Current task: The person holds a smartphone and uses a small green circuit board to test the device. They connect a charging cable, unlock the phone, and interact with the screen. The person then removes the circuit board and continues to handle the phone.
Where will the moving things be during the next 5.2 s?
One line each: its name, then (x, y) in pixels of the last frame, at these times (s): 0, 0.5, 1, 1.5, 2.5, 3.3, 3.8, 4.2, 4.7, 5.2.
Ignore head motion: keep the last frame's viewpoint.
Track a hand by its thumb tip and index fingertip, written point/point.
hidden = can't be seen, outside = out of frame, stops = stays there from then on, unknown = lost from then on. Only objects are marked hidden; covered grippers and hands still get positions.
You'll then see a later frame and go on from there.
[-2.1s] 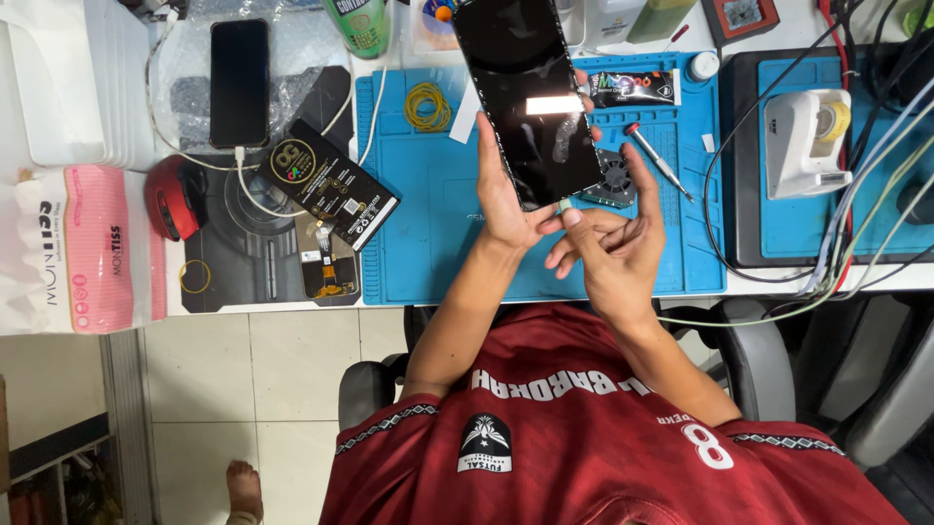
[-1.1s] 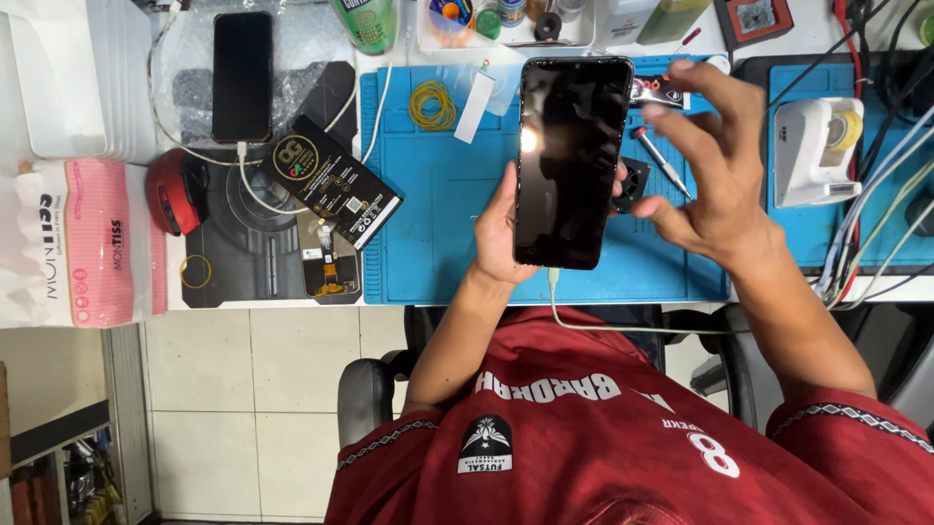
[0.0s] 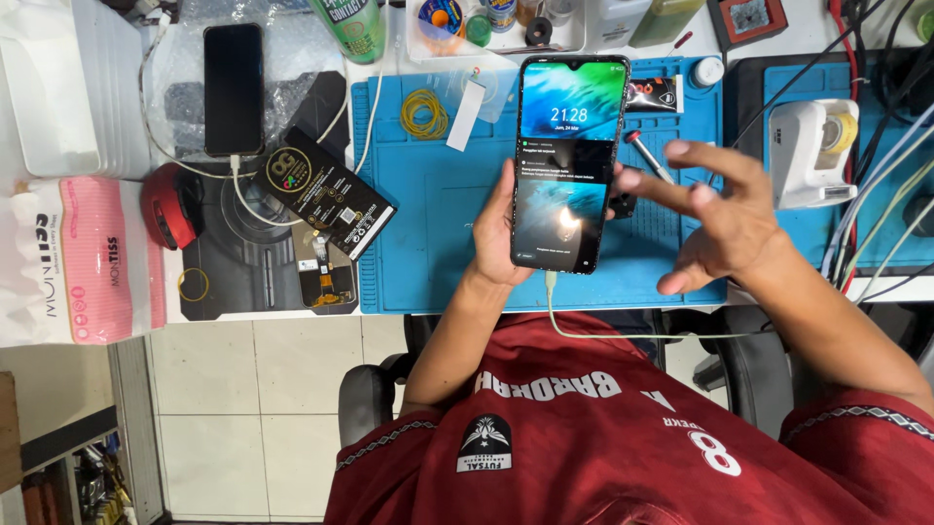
pale green charging cable: (604, 337) (604, 339) (602, 336) (600, 332) (598, 340) (592, 343) stops
left hand: (505, 160)/(589, 151) (508, 155)/(591, 163) (506, 158)/(587, 155) (509, 160)/(589, 162) (510, 161)/(589, 162) (512, 165)/(588, 161) (514, 165)/(587, 169) (509, 164)/(578, 159) (505, 159)/(569, 153) (517, 154)/(583, 145)
right hand: (645, 282)/(688, 182) (633, 268)/(659, 167) (643, 236)/(682, 132) (655, 272)/(698, 182) (630, 245)/(666, 154) (644, 241)/(667, 134) (647, 225)/(677, 118) (647, 265)/(655, 168) (641, 270)/(639, 174) (643, 279)/(645, 178)

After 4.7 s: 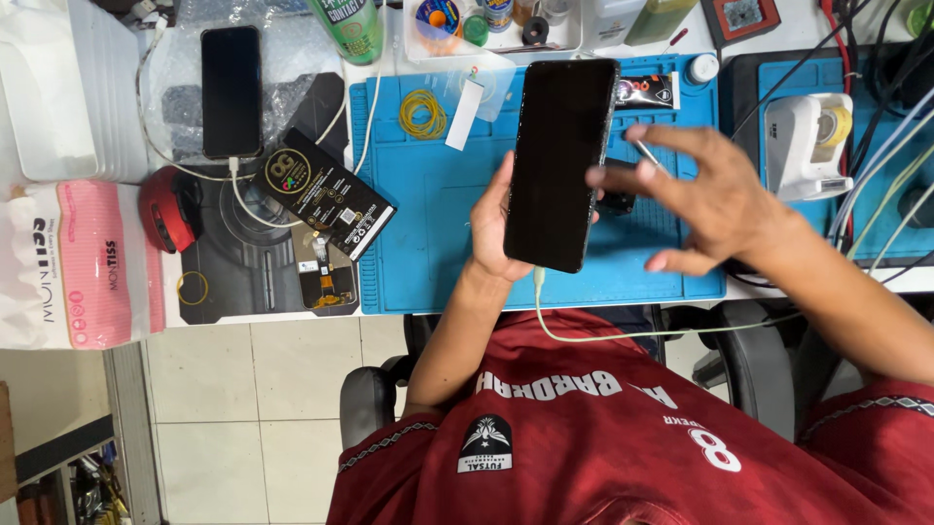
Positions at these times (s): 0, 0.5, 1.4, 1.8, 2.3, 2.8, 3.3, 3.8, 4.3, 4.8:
large black smartphone: (559, 165) (569, 161) (572, 152) (574, 153) (574, 149) (571, 148) (570, 134) (578, 128) (586, 129) (589, 128)
pale green charging cable: (591, 340) (597, 343) (600, 343) (600, 344) (603, 343) (598, 343) (606, 341) (614, 339) (620, 341) (622, 343)
left hand: (505, 157)/(569, 148) (517, 151)/(582, 141) (517, 143)/(578, 131) (519, 145)/(588, 142) (520, 140)/(579, 128) (517, 141)/(579, 125) (516, 127)/(581, 113) (521, 121)/(592, 112) (530, 125)/(602, 117) (530, 124)/(589, 108)
right hand: (644, 261)/(640, 165) (646, 271)/(646, 169) (670, 301)/(647, 187) (674, 267)/(667, 141) (670, 277)/(661, 160) (653, 293)/(642, 182) (661, 306)/(657, 194) (670, 304)/(671, 181) (676, 306)/(681, 176) (692, 320)/(698, 179)

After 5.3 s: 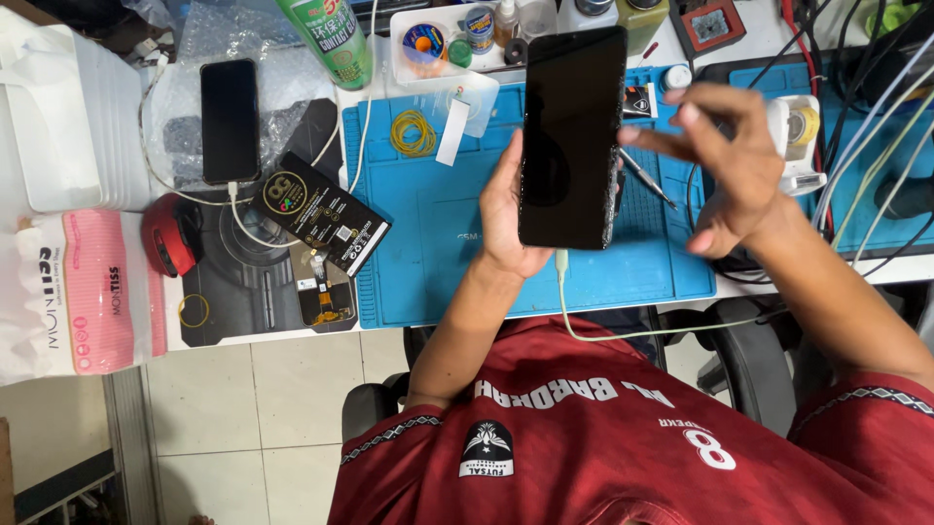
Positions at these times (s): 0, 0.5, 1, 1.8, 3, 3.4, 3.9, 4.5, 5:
large black smartphone: (571, 139) (571, 139) (579, 145) (569, 137) (544, 120) (508, 124) (497, 143) (489, 157) (487, 160)
pale green charging cable: (611, 337) (609, 337) (609, 339) (606, 335) (617, 326) (607, 286) (623, 269) (627, 267) (631, 289)
left hand: (517, 135)/(581, 119) (518, 134)/(581, 130) (523, 140)/(587, 122) (513, 131)/(571, 120) (488, 125)/(564, 100) (457, 155)/(510, 93) (459, 181)/(503, 112) (455, 210)/(485, 131) (452, 204)/(485, 129)
right hand: (677, 241)/(675, 101) (690, 311)/(654, 177) (680, 212)/(671, 69) (685, 268)/(649, 138) (667, 318)/(646, 186) (613, 292)/(653, 172) (623, 288)/(676, 168) (609, 297)/(669, 181) (617, 317)/(669, 196)

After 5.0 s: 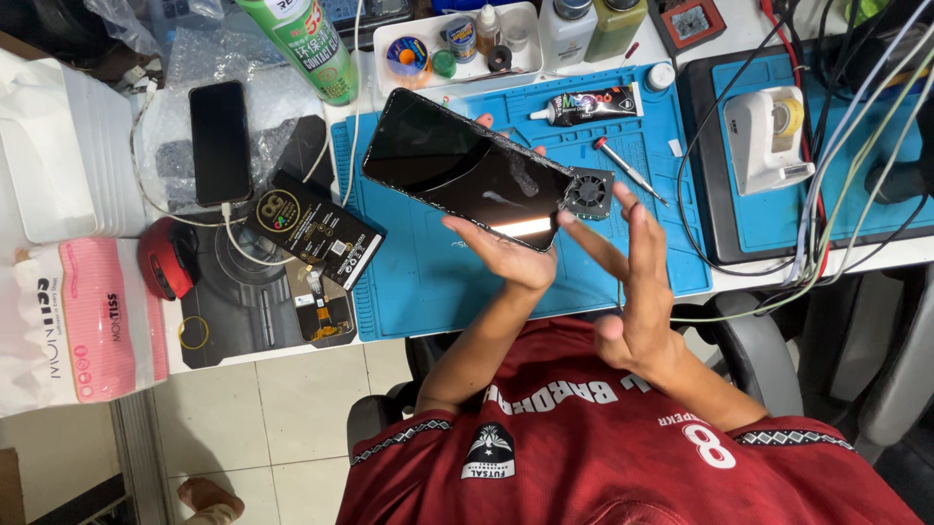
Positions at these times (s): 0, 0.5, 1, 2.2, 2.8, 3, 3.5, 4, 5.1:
large black smartphone: (468, 169) (470, 169) (466, 168) (463, 170) (463, 170) (465, 159) (573, 143) (588, 150) (594, 156)
pale green charging cable: (619, 290) (618, 278) (691, 322) (713, 320) (699, 325) (699, 325) (575, 339) (575, 327) (577, 330)
left hand: (436, 215)/(466, 138) (445, 222)/(474, 164) (432, 220)/(456, 134) (432, 218)/(450, 140) (432, 217)/(450, 137) (455, 219)/(446, 136) (527, 133)/(600, 136) (542, 151)/(607, 163) (552, 159)/(613, 172)
right hand: (603, 322)/(647, 199) (609, 311)/(655, 193) (590, 306)/(624, 198) (584, 276)/(617, 173) (565, 308)/(593, 204) (594, 347)/(596, 237) (591, 338)/(551, 248) (606, 299)/(582, 195) (612, 326)/(600, 222)

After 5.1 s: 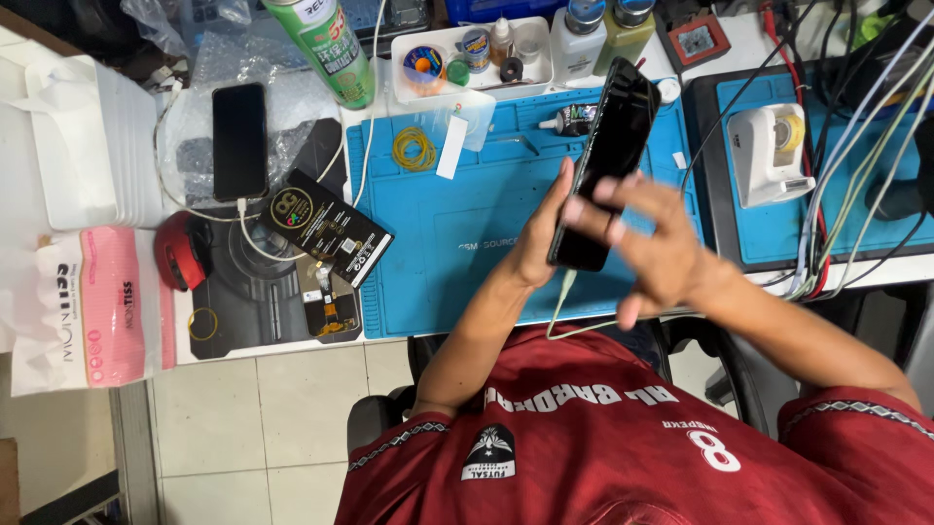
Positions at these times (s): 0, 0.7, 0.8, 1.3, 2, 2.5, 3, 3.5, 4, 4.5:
large black smartphone: (604, 160) (604, 168) (603, 169) (599, 166) (597, 172) (595, 185) (603, 197) (596, 192) (596, 195) (589, 195)
left hand: (563, 162)/(622, 177) (559, 175)/(618, 185) (557, 172)/(617, 175) (552, 170)/(608, 183) (550, 181)/(602, 175) (554, 192)/(604, 179) (561, 196)/(611, 171) (550, 196)/(599, 168) (547, 199)/(612, 189) (533, 195)/(605, 182)
right hand: (618, 322)/(609, 219) (620, 288)/(625, 191) (612, 329)/(607, 232) (615, 305)/(604, 205) (604, 335)/(615, 259) (633, 250)/(686, 150) (645, 240)/(711, 152) (643, 221)/(684, 148) (653, 219)/(708, 138) (663, 235)/(741, 141)

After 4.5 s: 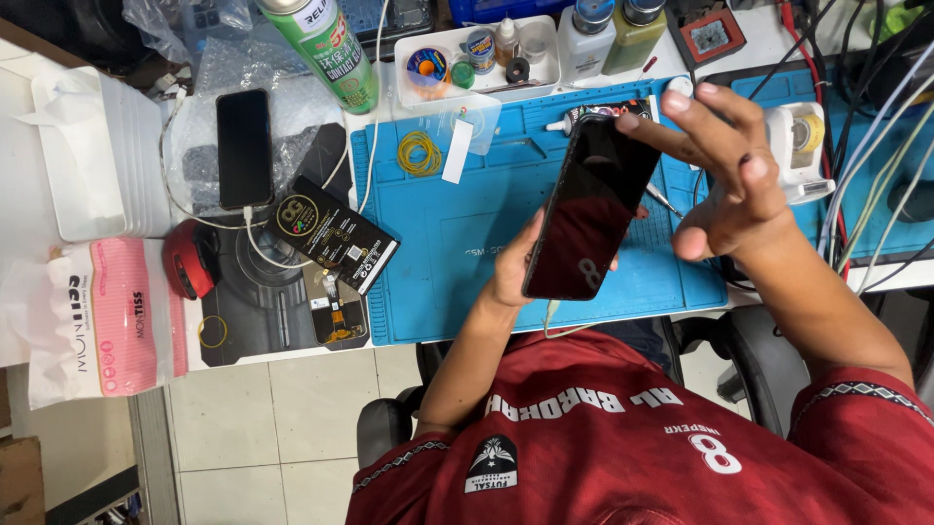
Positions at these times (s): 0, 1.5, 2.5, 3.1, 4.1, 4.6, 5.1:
large black smartphone: (593, 206) (585, 192) (574, 199) (581, 207) (583, 206) stops
pale green charging cable: (574, 330) (587, 333) (583, 329) (589, 333) stops
left hand: (536, 206)/(609, 192) (529, 199)/(593, 188) (515, 198)/(599, 181) (521, 208)/(582, 199) (528, 207)/(595, 199) (529, 206)/(612, 195) (531, 207)/(612, 207)
right hand: (668, 251)/(749, 161) (589, 330)/(587, 276) (571, 387)/(555, 348) (591, 313)/(553, 242) (614, 268)/(591, 162) (659, 256)/(668, 134) (629, 251)/(618, 132)

